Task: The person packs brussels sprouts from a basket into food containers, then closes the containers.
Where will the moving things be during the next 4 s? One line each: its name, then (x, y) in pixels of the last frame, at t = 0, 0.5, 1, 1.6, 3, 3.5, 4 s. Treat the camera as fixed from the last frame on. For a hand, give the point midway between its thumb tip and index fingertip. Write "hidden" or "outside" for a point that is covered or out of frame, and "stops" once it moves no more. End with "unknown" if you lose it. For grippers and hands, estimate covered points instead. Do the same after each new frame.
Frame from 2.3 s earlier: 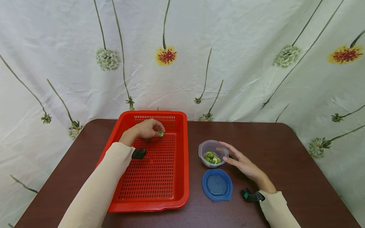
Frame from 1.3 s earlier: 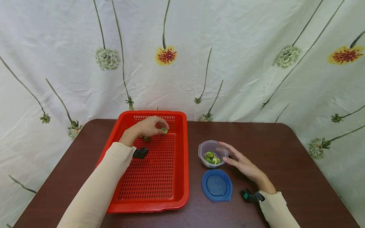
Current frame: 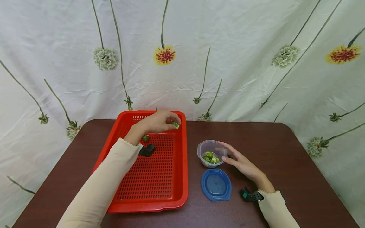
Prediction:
green brussels sprout: (176, 125) (181, 125) (186, 125) (194, 127) (213, 136) (214, 140) (214, 144)
left hand: (171, 127) (177, 128) (181, 128) (189, 129) (208, 138) (209, 142) (209, 146)

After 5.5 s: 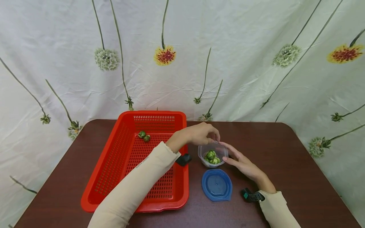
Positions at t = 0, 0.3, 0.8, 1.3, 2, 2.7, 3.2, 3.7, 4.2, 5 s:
left hand: (209, 142) (207, 140) (198, 135) (189, 130) (170, 123) (148, 127) (142, 133) (141, 135) (143, 137) (144, 140)

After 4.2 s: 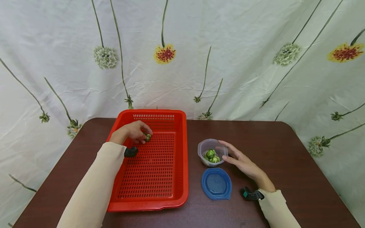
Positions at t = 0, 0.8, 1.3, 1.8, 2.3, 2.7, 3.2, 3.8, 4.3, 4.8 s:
green brussels sprout: (148, 137) (150, 137) (149, 138) (152, 135) (155, 133) (157, 131) (161, 129) (167, 125) (178, 122) (191, 125)
left hand: (143, 136) (144, 139) (144, 139) (147, 136) (149, 134) (152, 131) (155, 131) (162, 127) (172, 124) (185, 127)

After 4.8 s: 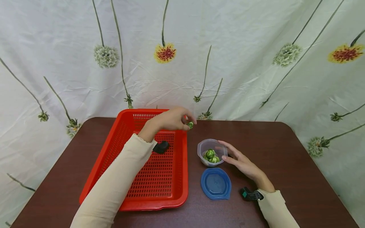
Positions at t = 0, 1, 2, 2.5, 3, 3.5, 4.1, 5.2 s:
green brussels sprout: (190, 125) (214, 136) (218, 146) (217, 151) stops
left hand: (185, 127) (208, 138) (212, 148) (211, 146) (207, 141) (194, 134) (173, 130) (143, 128)

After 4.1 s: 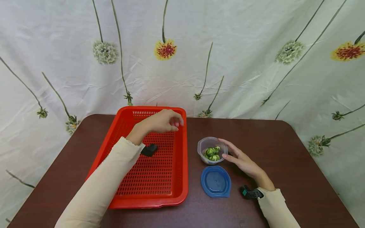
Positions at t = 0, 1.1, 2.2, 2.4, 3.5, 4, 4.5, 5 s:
green brussels sprout: (143, 132) (143, 132) (144, 131) (145, 132) (151, 128) (155, 125) (159, 121) (163, 120)
left hand: (173, 128) (143, 126) (140, 132) (141, 133) (146, 129) (150, 126) (154, 123) (159, 122)

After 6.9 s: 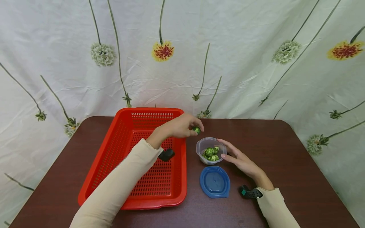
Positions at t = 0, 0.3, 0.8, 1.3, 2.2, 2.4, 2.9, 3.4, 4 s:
green brussels sprout: (197, 130) (201, 133) (204, 136) (204, 138) (205, 146) stops
left hand: (193, 133) (196, 135) (199, 138) (200, 141) (201, 139) (201, 139) (197, 141) (201, 166) (226, 215)

